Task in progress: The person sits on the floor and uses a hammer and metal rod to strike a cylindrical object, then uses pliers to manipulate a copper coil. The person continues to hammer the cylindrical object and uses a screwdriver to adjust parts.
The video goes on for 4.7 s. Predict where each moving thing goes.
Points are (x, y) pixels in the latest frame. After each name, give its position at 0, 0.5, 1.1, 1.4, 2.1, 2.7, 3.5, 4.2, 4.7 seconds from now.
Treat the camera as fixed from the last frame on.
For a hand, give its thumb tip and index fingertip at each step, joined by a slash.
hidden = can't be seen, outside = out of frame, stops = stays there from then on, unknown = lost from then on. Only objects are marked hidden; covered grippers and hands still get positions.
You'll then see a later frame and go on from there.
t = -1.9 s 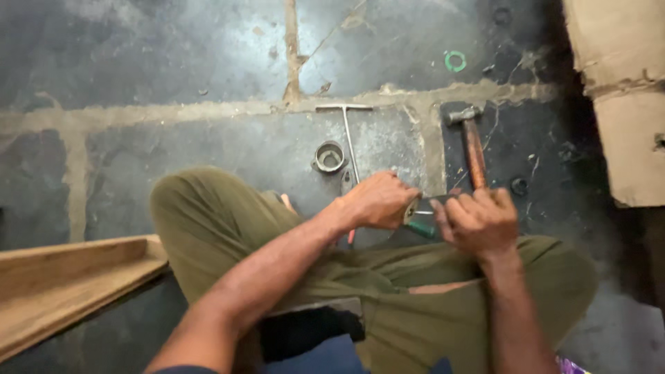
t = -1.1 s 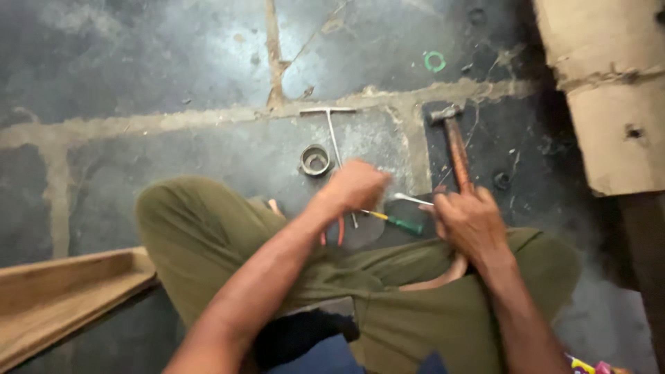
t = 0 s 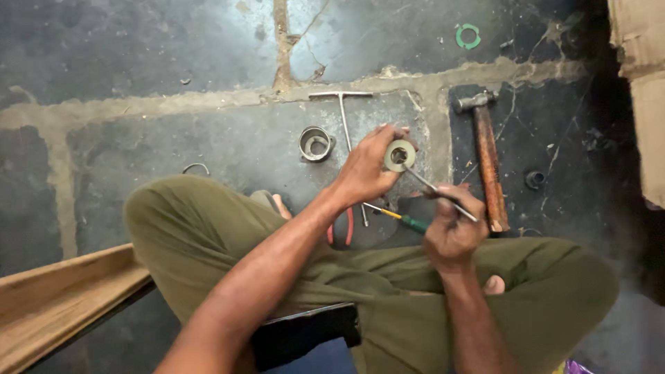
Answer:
wooden-handled ball-peen hammer: (486, 154) (486, 154) (486, 154) (486, 154) (486, 154) (486, 154) (481, 148) (482, 233) (442, 255)
thin metal rod: (437, 191) (440, 186) (443, 180) (432, 193) (462, 188) (438, 192) (429, 149) (427, 151) (437, 160)
cream cylindrical spool: (399, 157) (404, 169) (396, 147) (404, 154) (405, 169) (406, 169) hidden hidden hidden
left hand: (400, 164)/(403, 135) (418, 186)/(419, 145) (414, 169)/(412, 158) (415, 176)/(427, 161) (419, 183)/(416, 154) (417, 189)/(425, 174) (415, 160)/(418, 152) (415, 162)/(417, 153) (413, 169)/(415, 162)
right hand: (445, 199)/(452, 189) (443, 182)/(449, 179) (532, 157)/(510, 147) (458, 185)/(447, 158) (469, 184)/(456, 179) (430, 184)/(427, 177) (472, 158)/(491, 143) (475, 263)/(513, 219) (442, 287)/(464, 243)

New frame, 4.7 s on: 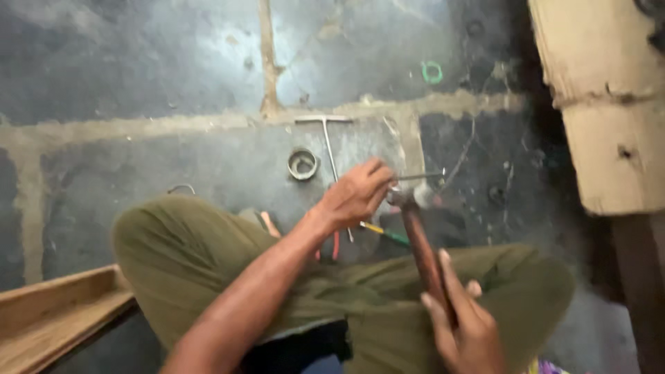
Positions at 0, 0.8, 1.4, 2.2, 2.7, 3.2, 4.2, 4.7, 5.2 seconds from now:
wooden-handled ball-peen hammer: (426, 260) (561, 286) (494, 266) (431, 247) (508, 269) (556, 275) (552, 278) (479, 250) (441, 150)
thin metal rod: (414, 177) (411, 186) (409, 183) (392, 183) (399, 182) (401, 179) (397, 183) (396, 185) (339, 138)
left hand: (392, 185)/(394, 179) (394, 186)/(399, 173) (392, 183)/(396, 173) (386, 185)/(391, 176) (391, 185)/(390, 177) (388, 182)/(387, 175) (386, 186)/(386, 178) (384, 188)/(385, 179) (348, 144)/(362, 152)
right hand: (426, 293)/(444, 247) (520, 292)/(579, 262) (551, 316)/(640, 304) (432, 280)/(449, 237) (473, 289)/(516, 254) (484, 287)/(536, 253) (479, 292)/(527, 256) (467, 279)/(510, 240) (434, 171)/(456, 140)

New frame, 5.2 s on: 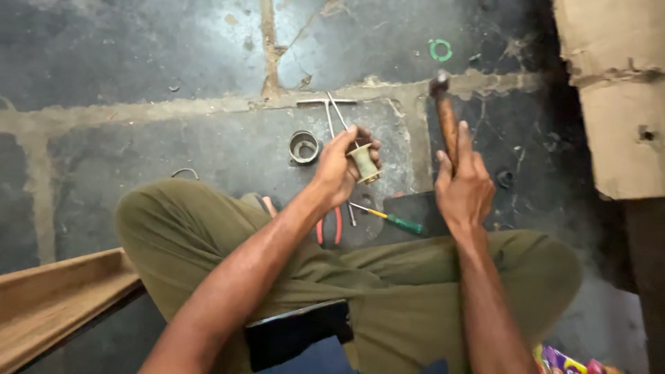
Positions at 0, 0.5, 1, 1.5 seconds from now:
wooden-handled ball-peen hammer: (449, 133) (407, 152) (403, 156) (403, 156)
thin metal rod: (343, 121) (372, 126) (430, 171) (438, 166)
cream cylindrical spool: (364, 163) (384, 171) (403, 181) (404, 180)
left hand: (353, 128)/(367, 135) (384, 139)/(394, 145) (394, 200)/(411, 159) (344, 193)/(337, 186)
right hand: (441, 155)/(464, 122) (411, 173)/(422, 149) (438, 148)/(420, 154) (474, 136)/(440, 143)

